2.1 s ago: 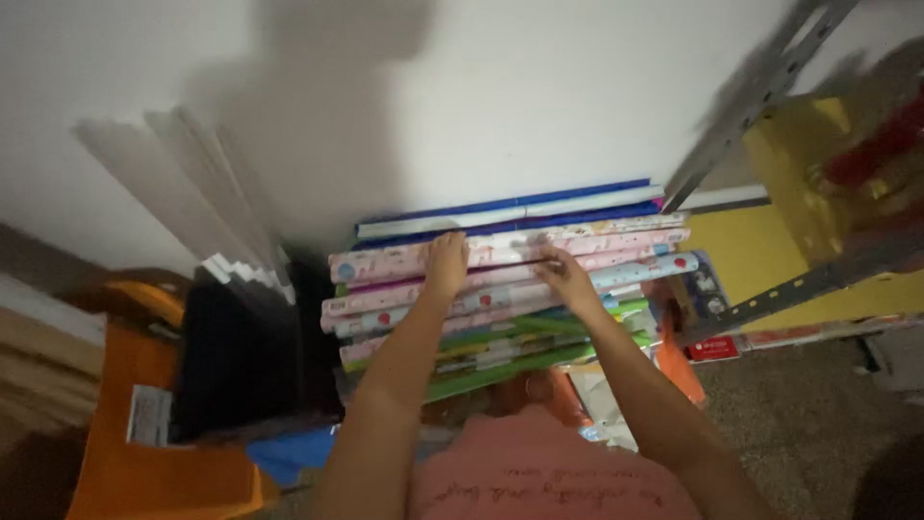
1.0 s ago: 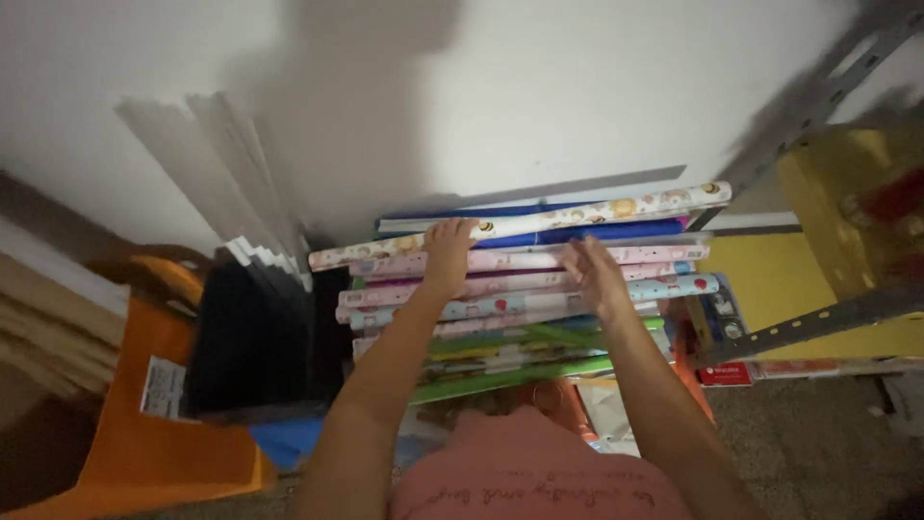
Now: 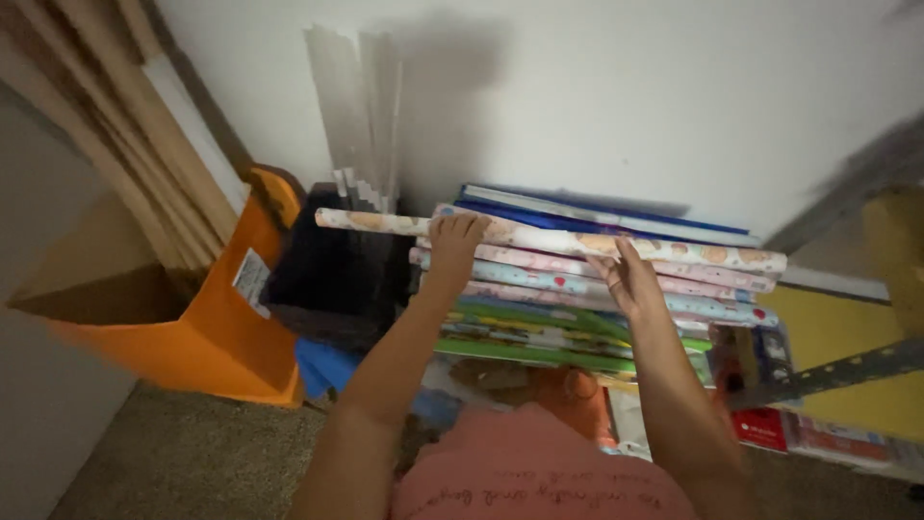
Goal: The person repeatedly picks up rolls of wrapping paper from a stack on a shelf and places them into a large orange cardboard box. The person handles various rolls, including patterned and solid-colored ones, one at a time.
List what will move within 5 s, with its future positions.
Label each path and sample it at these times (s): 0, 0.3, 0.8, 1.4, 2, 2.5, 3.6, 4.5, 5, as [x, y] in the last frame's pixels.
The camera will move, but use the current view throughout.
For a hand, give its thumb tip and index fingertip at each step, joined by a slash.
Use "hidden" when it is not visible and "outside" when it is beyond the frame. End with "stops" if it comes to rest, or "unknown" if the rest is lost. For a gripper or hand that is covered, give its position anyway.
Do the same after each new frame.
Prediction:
white wrapping paper roll with orange cartoon print: [549, 240] [494, 245] [393, 261] [343, 178] [180, 158] [228, 200] [240, 193] [230, 186] [230, 186]
left hand: [485, 233]/[486, 221] [426, 241]/[426, 229] [312, 255]/[317, 239] [269, 239]/[261, 216] [216, 228]/[213, 212] [253, 242]/[246, 230] [254, 231]/[241, 205] [368, 245]/[357, 217] [455, 275]/[443, 242]
right hand: [618, 237]/[615, 246] [561, 239]/[558, 247] [453, 255]/[453, 261] [313, 174]/[355, 145] [117, 185]/[139, 151] [181, 219]/[205, 189] [240, 220]/[266, 191] [383, 250]/[412, 234] [480, 287]/[507, 270]

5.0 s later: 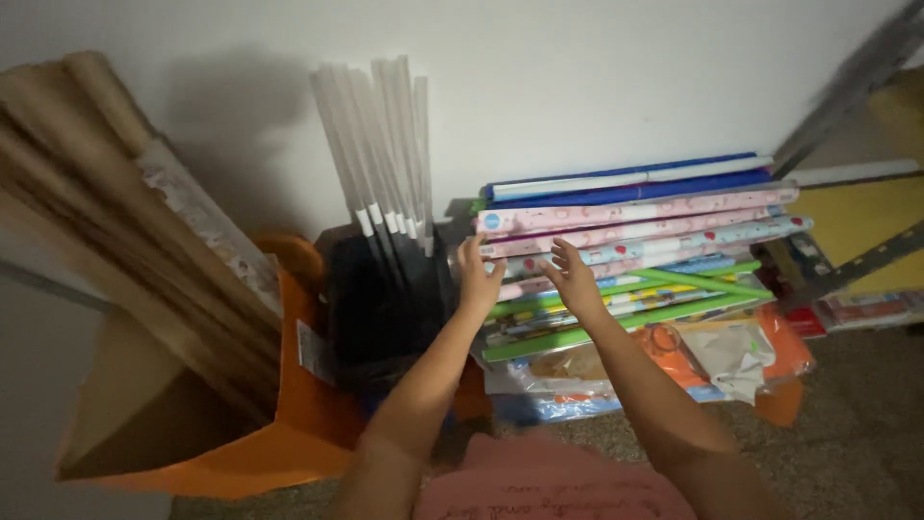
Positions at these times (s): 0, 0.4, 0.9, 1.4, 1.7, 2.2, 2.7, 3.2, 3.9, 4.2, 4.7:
pink patterned wrapping paper roll with blue spots: [635, 209] [635, 209] [635, 209] [635, 209] [614, 217] [614, 219] [617, 206] [581, 226] [541, 258] [544, 275] [459, 225]
left hand: [505, 261]/[484, 233] [527, 251]/[512, 220] [570, 230]/[565, 213] [610, 217]/[618, 204] [609, 220]/[616, 203] [612, 214]/[620, 202] [598, 216]/[609, 194] [541, 246]/[559, 221] [446, 294]/[451, 274] [419, 322]/[423, 300] [345, 307]/[320, 287]
right hand: [540, 263]/[556, 239] [574, 253]/[591, 229] [640, 235]/[649, 215] [683, 235]/[683, 218] [686, 233]/[688, 216] [679, 235]/[683, 219] [668, 215]/[667, 204] [619, 211]/[623, 218] [574, 247]/[579, 247] [579, 262]/[587, 265] [462, 235]/[483, 219]

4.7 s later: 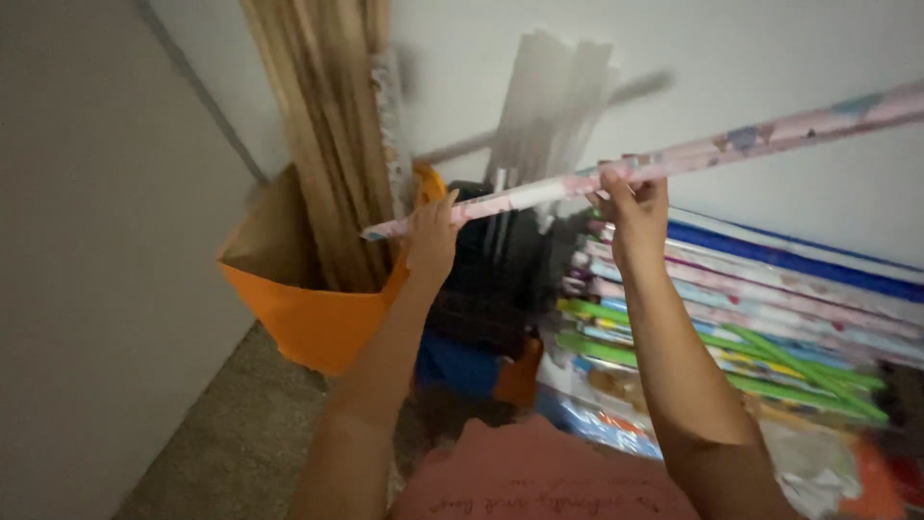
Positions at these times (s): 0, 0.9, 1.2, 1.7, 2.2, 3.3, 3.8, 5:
pink patterned wrapping paper roll with blue spots: [592, 182] [380, 156] [381, 166] stops
light blue patterned wrapping paper roll: [744, 315] [744, 315] [744, 315] [744, 315] [744, 315] [744, 315] [744, 315] [703, 316]
left hand: [464, 216]/[453, 189] [400, 205]/[390, 189] [394, 192]/[391, 191] [393, 196]/[377, 164] [413, 182]/[382, 146] [626, 266]/[614, 221] [651, 272]/[652, 239] [694, 294]/[692, 286]
right hand: [606, 173]/[628, 168] [367, 177]/[376, 159] [382, 190]/[388, 176] [387, 171]/[398, 161] [445, 200]/[453, 172] [651, 281]/[661, 265] [695, 286]/[706, 274] [730, 328]/[733, 323]

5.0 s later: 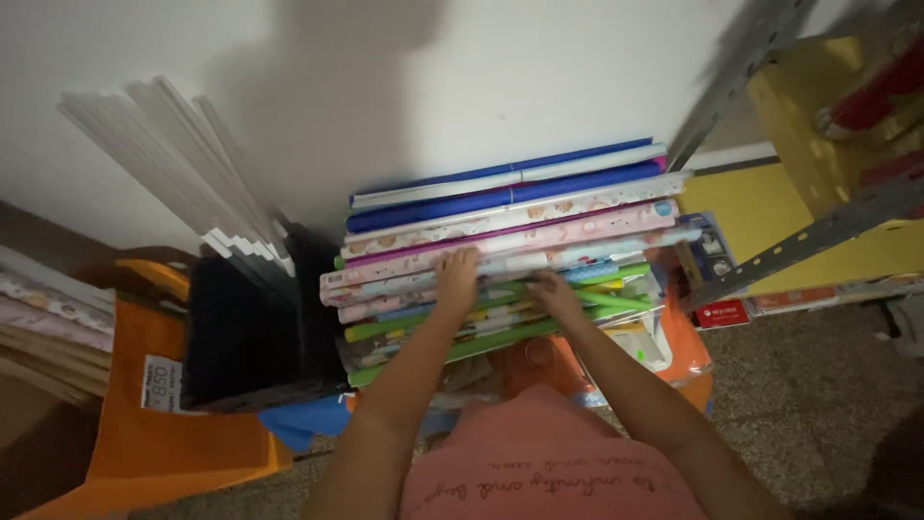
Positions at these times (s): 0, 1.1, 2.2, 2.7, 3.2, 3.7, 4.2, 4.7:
light blue patterned wrapping paper roll: [517, 263] [484, 240] [342, 288] [194, 254] [54, 283] [83, 312] [85, 305] [19, 313]
left hand: [481, 263]/[477, 254] [433, 276]/[425, 256] [241, 346]/[228, 330] [135, 351]/[114, 334] [102, 360]/[76, 343] [121, 356]/[111, 332] [135, 353]/[116, 326] [85, 354]/[59, 330]
right hand: [524, 283]/[531, 270] [473, 272]/[478, 261] [307, 312]/[319, 313] [94, 328]/[118, 290] [5, 378]/[31, 337] [50, 362]/[65, 329] [96, 331]/[87, 304] [135, 334]/[142, 328]

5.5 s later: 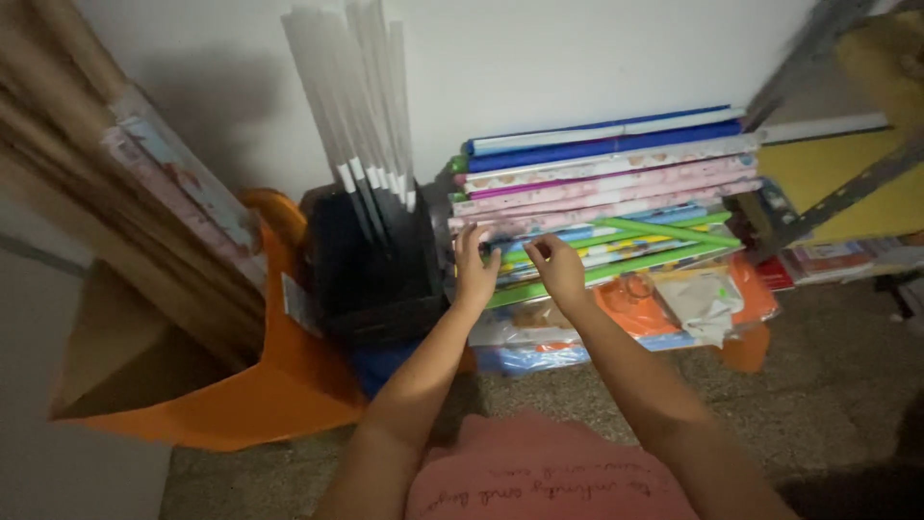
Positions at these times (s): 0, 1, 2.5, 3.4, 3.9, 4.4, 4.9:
pink patterned wrapping paper roll: [606, 189] [606, 189] [587, 197] [607, 214] [547, 255] [508, 252] [472, 227]
left hand: [498, 250]/[487, 226] [536, 232]/[541, 213] [571, 200]/[568, 183] [525, 241]/[528, 218] [427, 283]/[431, 263] [353, 297]/[350, 280] [290, 296]/[303, 275]
right hand: [525, 246]/[532, 247] [589, 234]/[593, 235] [640, 205]/[642, 207] [644, 195]/[643, 205] [600, 239]/[600, 249] [603, 227]/[598, 234] [577, 188]/[574, 210]

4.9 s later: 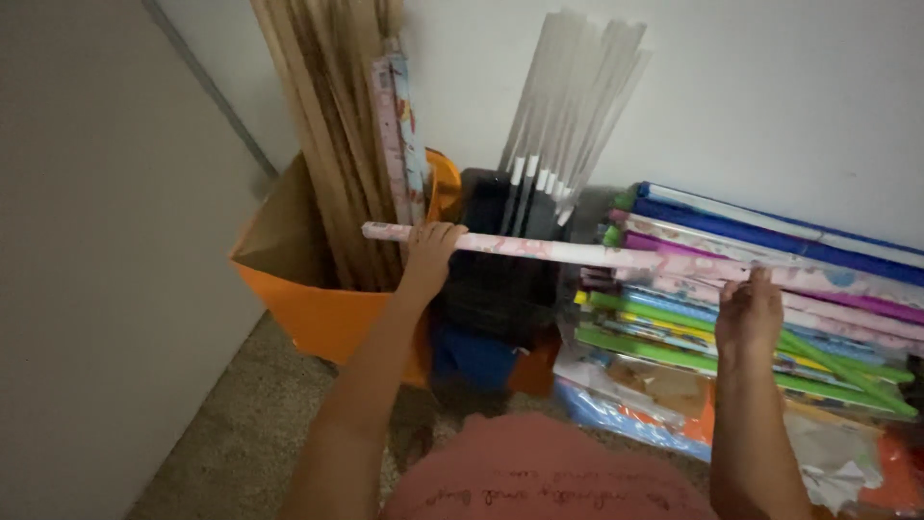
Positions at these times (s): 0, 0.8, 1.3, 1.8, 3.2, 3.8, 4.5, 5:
pink patterned wrapping paper roll: [628, 259] [426, 161] [418, 169] [418, 154] [410, 160] stops
left hand: [447, 246]/[466, 234] [433, 236]/[425, 222] [427, 213]/[420, 191] [427, 207]/[421, 186] [649, 319]/[644, 289] [699, 300]/[697, 274] [753, 286]/[759, 264] [738, 268]/[742, 250]
right hand: [764, 267]/[751, 286] [398, 139]/[422, 127] [409, 167]/[422, 149] [418, 173]/[436, 141] [693, 345]/[697, 339] [746, 339]/[749, 333] [840, 322]/[842, 316] [822, 294]/[828, 278]

